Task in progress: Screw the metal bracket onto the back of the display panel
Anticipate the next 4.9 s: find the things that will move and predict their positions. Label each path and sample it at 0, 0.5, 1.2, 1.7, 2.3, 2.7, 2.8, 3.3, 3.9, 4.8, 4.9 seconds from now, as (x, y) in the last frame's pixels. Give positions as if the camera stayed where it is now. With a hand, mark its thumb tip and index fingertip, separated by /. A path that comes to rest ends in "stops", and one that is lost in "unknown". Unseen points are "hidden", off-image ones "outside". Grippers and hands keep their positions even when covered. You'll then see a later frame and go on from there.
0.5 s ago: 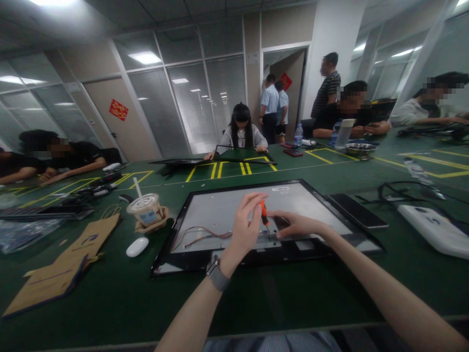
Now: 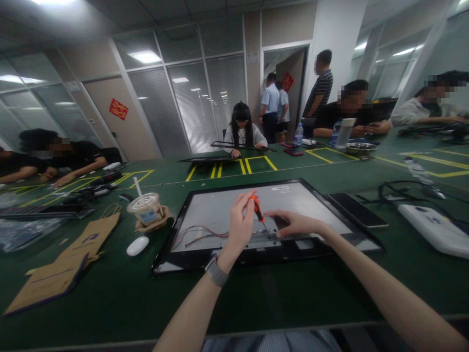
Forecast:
left hand: (254, 200)/(260, 191) (258, 203)/(264, 194) (265, 206)/(263, 204) (257, 201)/(264, 199) (257, 202)/(266, 198) (257, 202)/(267, 195) (261, 203)/(268, 198) (264, 204)/(269, 200) (255, 200)/(263, 194) (266, 207)/(269, 199) (260, 204)/(268, 193)

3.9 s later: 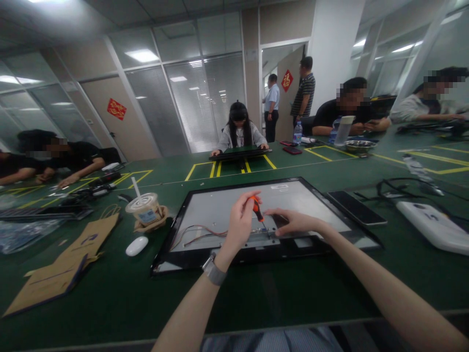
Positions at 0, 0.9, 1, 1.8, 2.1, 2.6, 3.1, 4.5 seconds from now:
left hand: (253, 199)/(261, 193) (264, 205)/(267, 198) (258, 203)/(266, 192) (262, 207)/(267, 194) (266, 207)/(267, 197) (261, 205)/(266, 195) (261, 205)/(268, 194) (261, 204)/(270, 198)

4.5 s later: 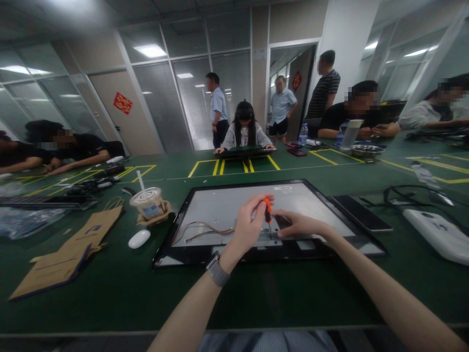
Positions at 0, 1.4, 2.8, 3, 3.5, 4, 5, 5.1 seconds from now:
left hand: (266, 203)/(276, 198) (271, 208)/(275, 197) (265, 205)/(273, 193) (272, 208)/(276, 199) (269, 206)/(272, 197) (276, 212)/(274, 205) (268, 208)/(270, 191) (264, 203)/(264, 185)

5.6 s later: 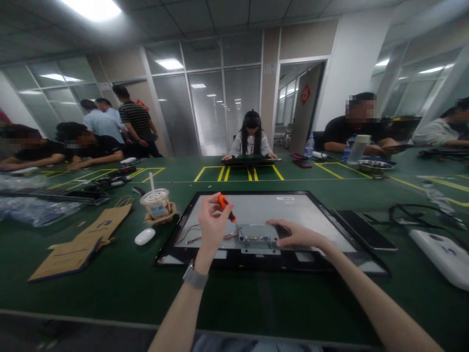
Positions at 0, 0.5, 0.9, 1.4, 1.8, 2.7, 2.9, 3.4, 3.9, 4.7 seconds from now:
orange and black screwdriver: (229, 212) (237, 221) (239, 222) (239, 222) (240, 221) (243, 223) (243, 222) (248, 222) (243, 223) (242, 222)
left hand: (232, 205)/(220, 196) (241, 213)/(233, 205) (243, 215)/(236, 205) (243, 214)/(236, 205) (244, 215)/(237, 206) (247, 216)/(241, 211) (243, 212)/(244, 208) (247, 214)/(253, 209) (239, 211)/(248, 208) (236, 209)/(245, 205)

